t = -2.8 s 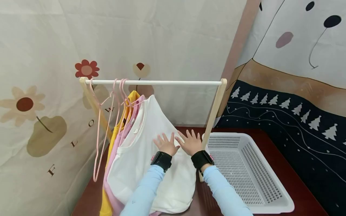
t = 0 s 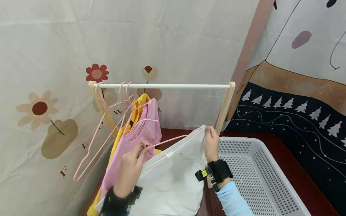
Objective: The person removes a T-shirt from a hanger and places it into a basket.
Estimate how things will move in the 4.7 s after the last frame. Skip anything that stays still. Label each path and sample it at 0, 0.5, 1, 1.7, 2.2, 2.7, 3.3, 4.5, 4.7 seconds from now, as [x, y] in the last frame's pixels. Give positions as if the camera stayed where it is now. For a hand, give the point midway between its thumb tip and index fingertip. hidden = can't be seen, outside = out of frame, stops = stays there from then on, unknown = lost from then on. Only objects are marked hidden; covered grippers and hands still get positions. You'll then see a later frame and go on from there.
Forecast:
white T-shirt: [172, 180] [174, 185] [173, 181] [172, 177] [178, 176] [186, 180] [209, 162] [241, 183] [233, 187]
pink plastic hanger: [154, 148] [166, 148] [175, 137] [190, 136] [188, 123] [188, 123] [188, 123] [186, 130] [171, 121]
left hand: [151, 150] [164, 144] unknown
right hand: [206, 131] [179, 132] [190, 123] [193, 107] [192, 146] [182, 182] [214, 169] [233, 158] [215, 133]

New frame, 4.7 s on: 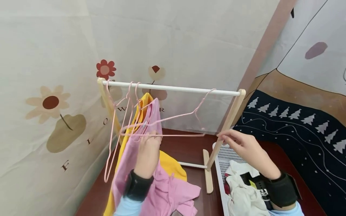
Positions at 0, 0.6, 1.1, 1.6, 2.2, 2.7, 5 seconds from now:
pink T-shirt: [154, 177] [154, 177] [153, 170] [159, 161] [165, 165] [163, 165] [174, 185]
pink plastic hanger: [178, 125] [196, 135] [203, 134] [210, 137] stops
pink plastic hanger: [140, 112] [140, 112] [140, 111] [147, 116] [142, 139] [143, 135] [180, 128]
left hand: [165, 142] [183, 166] [142, 111] [150, 115] [145, 138] [139, 140] unknown
right hand: [222, 140] [206, 121] [201, 131] [188, 122] [184, 106] [186, 110] [172, 185]

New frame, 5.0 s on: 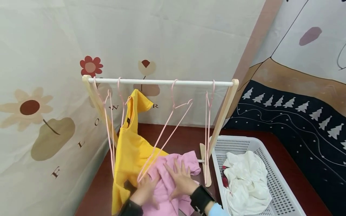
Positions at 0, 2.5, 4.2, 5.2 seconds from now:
pink T-shirt: [170, 183] [247, 181] stops
yellow T-shirt: [132, 153] [132, 153] [141, 169] [145, 162]
pink plastic hanger: [124, 108] [124, 108] [111, 140] [116, 130]
right hand: [168, 183] [253, 165] [149, 106] unknown

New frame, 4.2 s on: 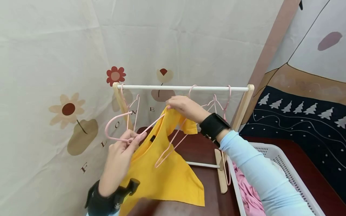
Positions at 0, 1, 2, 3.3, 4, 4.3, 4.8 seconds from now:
yellow T-shirt: [159, 168] [164, 161] [173, 178] [167, 183] [167, 187] [177, 185] [226, 190]
pink plastic hanger: [138, 137] [141, 129] [166, 126] [172, 125] stops
left hand: [141, 139] [135, 136] [156, 174] [158, 203] [163, 186] [172, 186] [216, 197]

